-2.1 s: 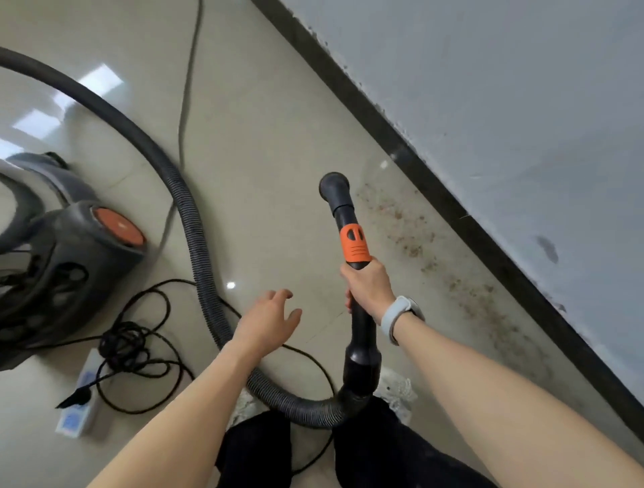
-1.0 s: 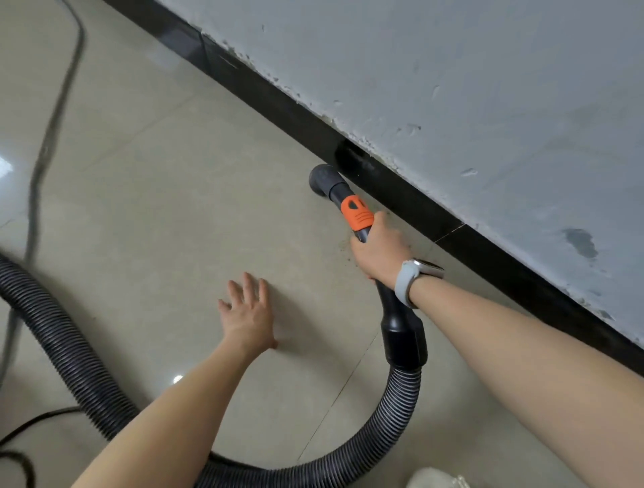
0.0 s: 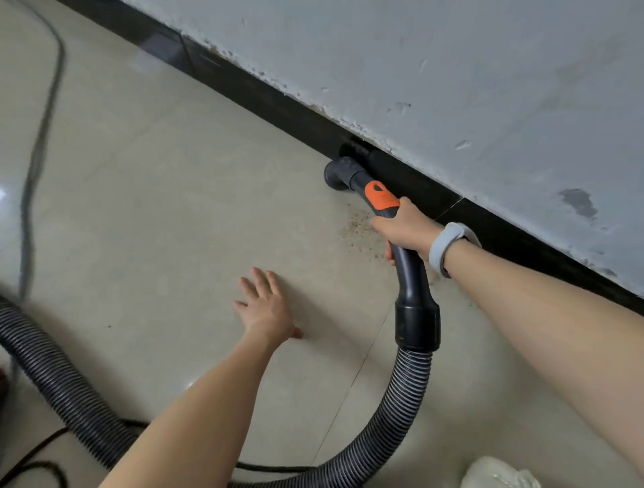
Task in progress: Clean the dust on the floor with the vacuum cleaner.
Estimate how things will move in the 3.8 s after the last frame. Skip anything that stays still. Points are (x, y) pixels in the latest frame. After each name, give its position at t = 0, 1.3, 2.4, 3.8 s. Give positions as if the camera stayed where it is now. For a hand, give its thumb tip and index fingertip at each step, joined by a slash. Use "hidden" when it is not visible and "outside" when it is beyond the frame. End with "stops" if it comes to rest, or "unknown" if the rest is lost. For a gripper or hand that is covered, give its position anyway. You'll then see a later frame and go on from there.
black and orange vacuum wand with hose: (386, 205) (345, 290) (138, 335) (401, 330)
left hand: (300, 332)/(264, 270) (206, 366)/(190, 340) (70, 434)/outside (259, 328)/(240, 298)
right hand: (375, 220)/(383, 216) (350, 313)/(349, 297) (148, 353)/(151, 331) (405, 356)/(410, 337)

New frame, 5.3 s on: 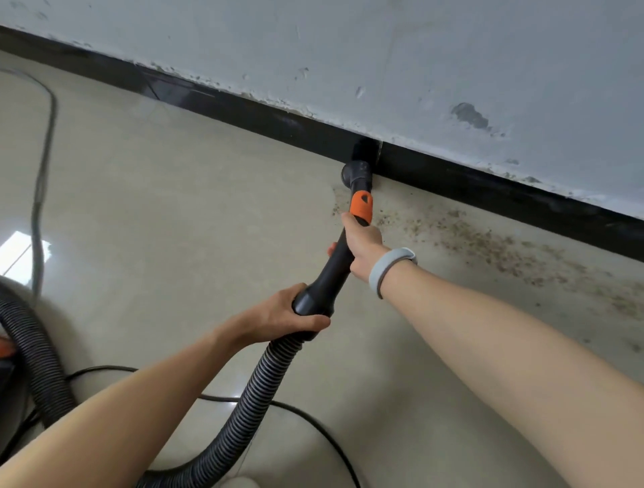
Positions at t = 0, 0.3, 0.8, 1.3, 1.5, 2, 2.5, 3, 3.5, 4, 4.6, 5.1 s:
black and orange vacuum wand with hose: (342, 252) (377, 255) (376, 281) (345, 275) (319, 268) (307, 246) (311, 258) (287, 280) (292, 308) (325, 253) (281, 316) (306, 355)
left hand: (329, 323)/(324, 309) (348, 331)/(347, 320) (369, 329)/(358, 311) (342, 302)/(340, 309) (317, 293)/(317, 305) (301, 287)/(297, 302) (309, 280)/(303, 304) (283, 303)/(274, 336) (285, 332)/(270, 363) (322, 270)/(314, 295) (274, 337)/(265, 365) (291, 382)/(270, 409)
right hand: (342, 217)/(345, 233) (373, 212)/(370, 230) (388, 226)/(385, 239) (350, 212)/(361, 225) (317, 206)/(330, 216) (301, 213)/(309, 216) (309, 218)/(313, 235) (292, 234)/(289, 255) (302, 261)/(298, 281) (331, 208)/(328, 230) (288, 263)/(283, 287) (326, 302)/(316, 325)

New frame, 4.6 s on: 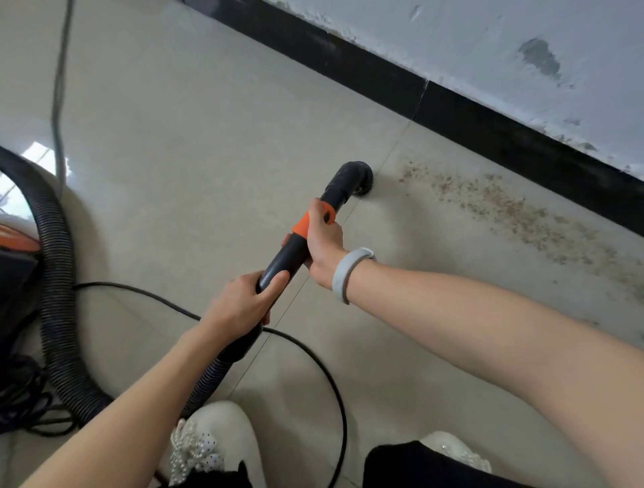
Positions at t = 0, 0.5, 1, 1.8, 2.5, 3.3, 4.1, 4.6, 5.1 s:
black and orange vacuum wand with hose: (294, 252) (314, 292) (332, 253) (383, 252) (468, 285) (350, 202) (412, 228) (468, 254) (461, 242)
left hand: (286, 270)/(274, 295) (297, 314)/(274, 334) (323, 275)/(305, 297) (371, 269)/(345, 289) (452, 295)/(417, 300) (345, 220)/(329, 251) (404, 244)/(381, 270) (462, 269)/(433, 291) (454, 261)/(427, 284)
right hand: (308, 200)/(299, 224) (341, 245)/(327, 267) (348, 203)/(339, 225) (414, 212)/(396, 229) (512, 257)/(481, 268) (363, 150)/(354, 182) (438, 179)/(420, 208) (500, 214)/(479, 234) (490, 195)/(471, 216)

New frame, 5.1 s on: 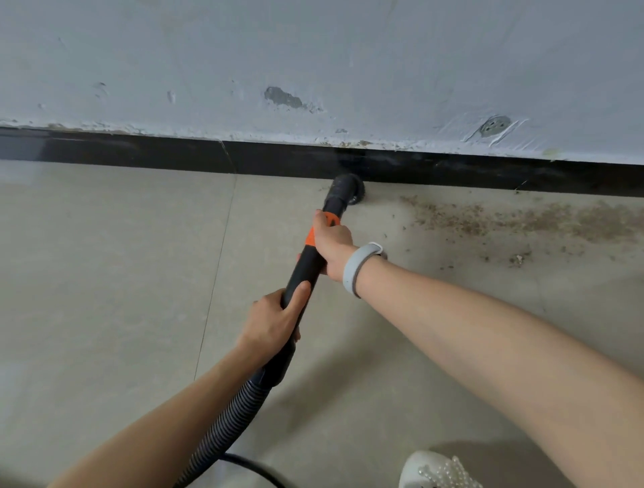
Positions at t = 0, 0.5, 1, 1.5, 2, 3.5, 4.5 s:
black and orange vacuum wand with hose: (310, 261) (280, 263) (344, 258) (437, 240) (397, 241) (297, 267) (254, 327)
left hand: (306, 282)/(295, 314) (278, 281)/(271, 313) (339, 276)/(327, 300) (432, 256)/(403, 274) (389, 259)/(361, 277) (284, 287)/(257, 303) (254, 345)/(232, 363)
right hand: (312, 211)/(316, 232) (277, 211)/(283, 234) (354, 214)/(351, 233) (453, 204)/(441, 224) (414, 200)/(403, 221) (311, 226)/(304, 247) (258, 273)/(257, 300)

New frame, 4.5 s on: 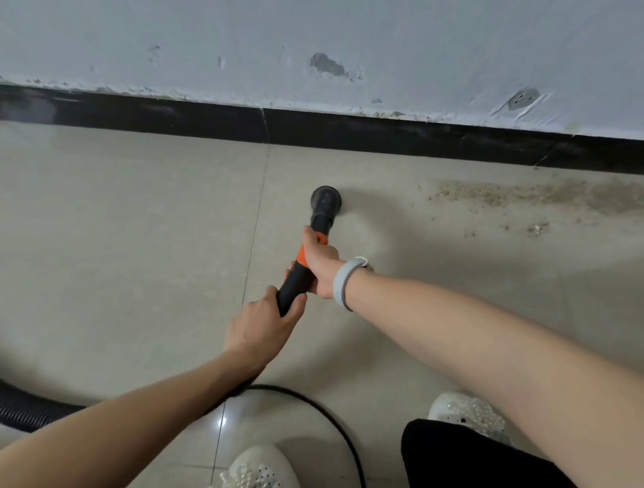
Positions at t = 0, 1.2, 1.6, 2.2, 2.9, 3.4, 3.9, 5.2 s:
black and orange vacuum wand with hose: (299, 277) (389, 293) (386, 250) (398, 252) (408, 275) (476, 285) (524, 269) (406, 274)
left hand: (301, 291)/(279, 308) (388, 307)/(362, 308) (387, 266)/(366, 280) (400, 266)/(375, 278) (407, 287)/(385, 296) (477, 299)/(448, 300) (533, 280)/(493, 272) (414, 285)/(397, 304)
right hand: (302, 229)/(299, 254) (406, 250)/(394, 273) (396, 211)/(388, 235) (412, 214)/(404, 237) (421, 233)/(413, 255) (490, 248)/(473, 269) (551, 235)/(518, 254) (415, 233)/(404, 254)

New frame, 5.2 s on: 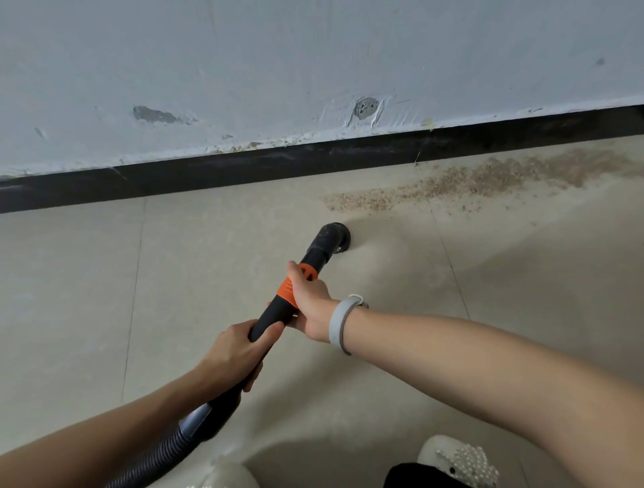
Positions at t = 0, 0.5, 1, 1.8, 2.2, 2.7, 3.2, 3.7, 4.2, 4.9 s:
black and orange vacuum wand with hose: (281, 309) (265, 380) (264, 301) (293, 269) (319, 268) (355, 257) (355, 238) (290, 253) (334, 242) (352, 226)
left hand: (281, 322)/(265, 347) (260, 399)/(245, 413) (264, 309)/(247, 341) (294, 275)/(284, 313) (319, 274)/(308, 310) (356, 263)/(342, 299) (359, 243)/(344, 277) (293, 257)/(287, 295) (335, 246)/(325, 281) (356, 230)/(341, 266)
right hand: (286, 263)/(289, 284) (286, 330)/(286, 353) (270, 264)/(275, 276) (296, 237)/(295, 246) (322, 237)/(321, 245) (357, 229)/(357, 235) (361, 206)/(359, 216) (295, 220)/(297, 229) (335, 209)/(337, 221) (353, 195)/(352, 206)

